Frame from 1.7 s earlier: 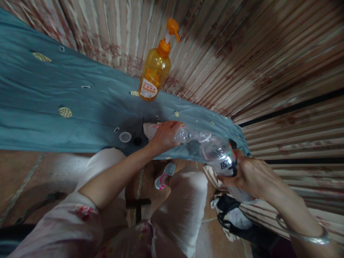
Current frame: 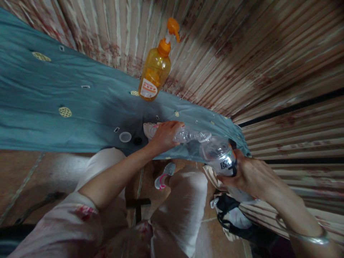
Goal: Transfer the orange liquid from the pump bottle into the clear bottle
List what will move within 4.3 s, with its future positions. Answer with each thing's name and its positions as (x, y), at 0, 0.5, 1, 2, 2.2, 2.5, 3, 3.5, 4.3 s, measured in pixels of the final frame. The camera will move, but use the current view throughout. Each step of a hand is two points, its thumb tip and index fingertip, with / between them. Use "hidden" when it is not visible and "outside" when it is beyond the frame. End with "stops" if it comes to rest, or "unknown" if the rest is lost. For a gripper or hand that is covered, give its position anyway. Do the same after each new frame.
small clear plastic bottle with pink label: (174, 133) (174, 133) (172, 129) (166, 125) (165, 124) (165, 125) (163, 126) (163, 128) (163, 130)
large clear plastic bottle with white label: (226, 166) (224, 165) (214, 162) (203, 143) (199, 138) (197, 134) (195, 128) (192, 112) (176, 96)
left hand: (178, 140)/(184, 127) (177, 140)/(184, 127) (176, 138)/(180, 122) (173, 130)/(173, 116) (173, 130)/(169, 114) (173, 131)/(167, 112) (166, 131)/(161, 111) (166, 132)/(162, 118) (169, 136)/(162, 120)
right hand: (220, 173)/(230, 160) (219, 173)/(228, 161) (206, 167)/(215, 156) (191, 151)/(202, 141) (187, 145)/(197, 134) (184, 142)/(195, 131) (182, 136)/(194, 126) (178, 118)/(191, 111) (162, 104)/(175, 98)

